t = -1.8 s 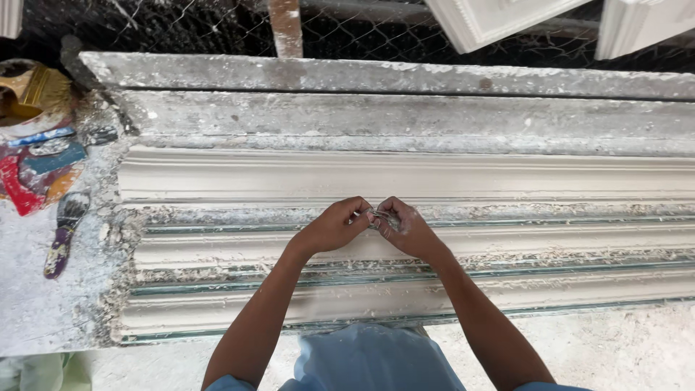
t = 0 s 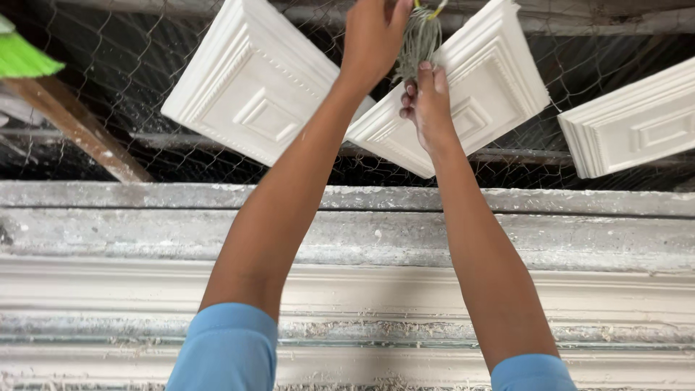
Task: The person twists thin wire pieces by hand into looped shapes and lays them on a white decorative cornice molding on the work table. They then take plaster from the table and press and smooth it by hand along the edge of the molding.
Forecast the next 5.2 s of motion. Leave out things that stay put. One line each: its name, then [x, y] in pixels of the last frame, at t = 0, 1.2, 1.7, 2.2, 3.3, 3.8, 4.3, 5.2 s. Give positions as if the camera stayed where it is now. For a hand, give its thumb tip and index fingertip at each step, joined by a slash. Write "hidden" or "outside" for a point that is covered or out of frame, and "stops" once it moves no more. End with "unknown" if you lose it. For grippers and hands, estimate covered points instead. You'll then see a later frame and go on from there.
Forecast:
right hand: [424, 57]/[417, 67] outside outside outside [76, 340]/[85, 318] [88, 340]/[97, 319] [91, 333]/[98, 313] [64, 292]/[76, 293]

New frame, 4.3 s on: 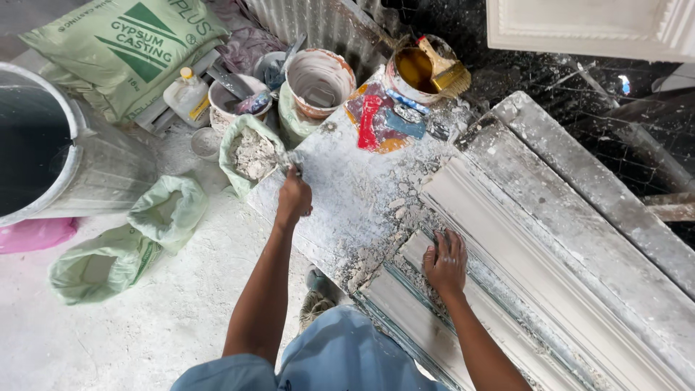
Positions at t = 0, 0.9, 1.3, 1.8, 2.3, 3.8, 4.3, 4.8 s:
purple-handled putty knife: [290, 165] [395, 203] [410, 197] [414, 193] [410, 189] [418, 194] [419, 190] [417, 197]
left hand: [300, 180]/[295, 164] [384, 213]/[384, 201] [393, 216]/[395, 205] [390, 212]/[390, 206] [387, 207]/[389, 198] [397, 214]/[401, 204] [403, 202]/[404, 197] [398, 214]/[402, 203]
right hand: [431, 247]/[437, 231] [446, 208]/[442, 208] [415, 178]/[419, 176] [405, 168]/[406, 168] [420, 159]/[412, 164] [410, 208]/[441, 183] [412, 199]/[442, 175] [412, 207]/[441, 180]

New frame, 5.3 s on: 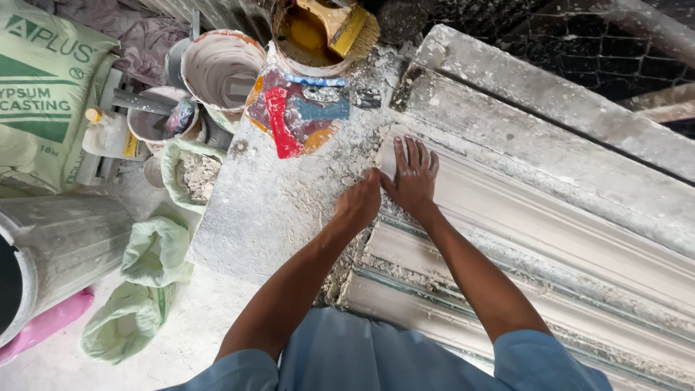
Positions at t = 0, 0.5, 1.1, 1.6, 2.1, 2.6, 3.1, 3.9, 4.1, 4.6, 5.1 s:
purple-handled putty knife: [376, 174] [369, 170] [373, 176] [360, 169] [369, 172] [377, 169] [376, 177] [380, 166] [378, 169] [385, 167] [377, 172]
left hand: [372, 187]/[372, 178] [362, 186]/[362, 174] [366, 189]/[368, 178] [362, 185]/[352, 171] [364, 191]/[358, 180] [362, 188]/[365, 179] [369, 197]/[370, 180] [370, 183]/[370, 170] [368, 189]/[368, 171] [383, 189]/[379, 174] [360, 183]/[366, 173]
right hand: [379, 175]/[398, 137] [375, 172]/[400, 130] [377, 180]/[401, 140] [374, 158]/[380, 145] [383, 133]/[377, 147] [394, 145]/[403, 153] [401, 163]/[405, 160] [398, 149]/[404, 142] [397, 150]/[402, 148] [394, 149]/[402, 147] [397, 154]/[403, 154]

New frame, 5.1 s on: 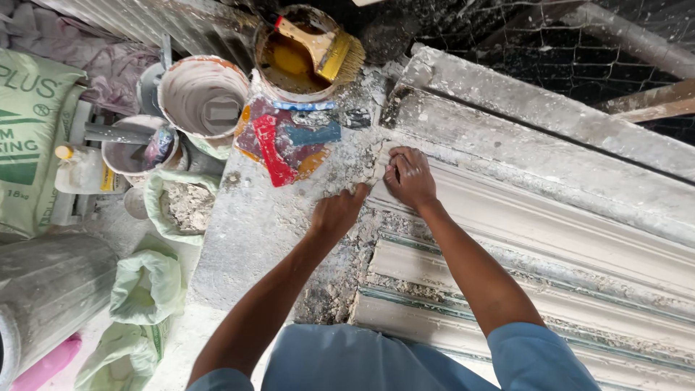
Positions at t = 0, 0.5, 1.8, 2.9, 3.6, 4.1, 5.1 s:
purple-handled putty knife: [369, 186] [361, 185] [367, 175] [370, 169] [371, 174] [361, 179] [354, 192]
left hand: [354, 198]/[358, 187] [345, 201]/[353, 186] [357, 189]/[358, 180] [360, 185]/[360, 179] [365, 193]/[364, 189] [362, 188]/[360, 166] [355, 208]/[353, 209]
right hand: [388, 167]/[394, 166] [385, 166]/[391, 165] [383, 159]/[390, 157] [382, 158]/[388, 152] [379, 161]/[384, 157] [386, 146]/[389, 144] [370, 139]/[374, 140]

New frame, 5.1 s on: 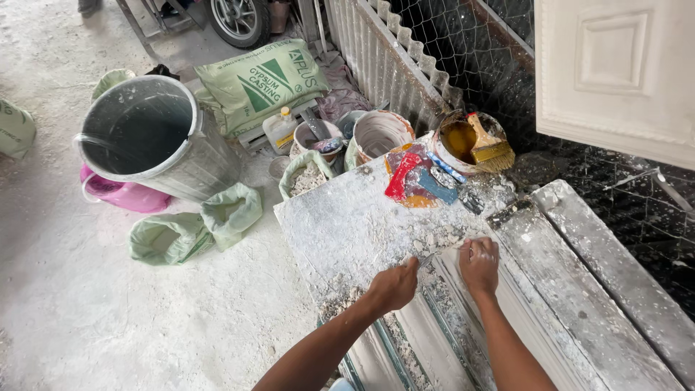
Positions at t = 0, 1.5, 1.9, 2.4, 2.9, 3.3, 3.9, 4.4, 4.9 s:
purple-handled putty knife: [422, 262] [445, 268] [447, 268] [446, 263] [427, 253] [440, 248] [466, 256] [446, 250] [471, 242]
left hand: [413, 274]/[410, 275] [428, 273]/[432, 267] [427, 274]/[431, 269] [428, 266]/[432, 265] [422, 260]/[420, 254] [428, 259]/[431, 249] [454, 263]/[454, 258] [439, 254]/[438, 250] [464, 249]/[466, 234]
right hand: [466, 238]/[468, 244] [472, 259]/[473, 262] [466, 262]/[466, 263] [466, 260]/[467, 260] [472, 253]/[480, 257] [473, 247]/[473, 241] [478, 251]/[479, 249] [473, 257]/[474, 257] [466, 263]/[470, 264]

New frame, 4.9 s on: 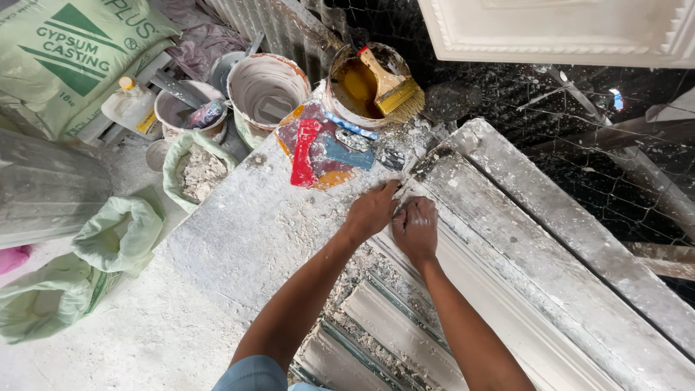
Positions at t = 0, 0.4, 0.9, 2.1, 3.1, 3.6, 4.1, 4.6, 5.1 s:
purple-handled putty knife: [400, 190] [392, 185] [381, 224] [387, 205] [382, 219] [372, 226] [372, 234] stops
left hand: [395, 200]/[393, 183] [387, 197]/[383, 183] [363, 233]/[369, 225] [369, 216]/[371, 209] [394, 207]/[394, 201] [391, 211]/[392, 206] [362, 240]/[358, 235] [355, 236]/[357, 230] [360, 240]/[363, 235]
right hand: [401, 212]/[404, 211] [395, 219]/[398, 220] [398, 232]/[402, 236] [392, 226]/[398, 212] [399, 224]/[404, 217] [404, 225]/[407, 216] [408, 229]/[410, 218] [406, 228]/[409, 218] [403, 231]/[406, 220]

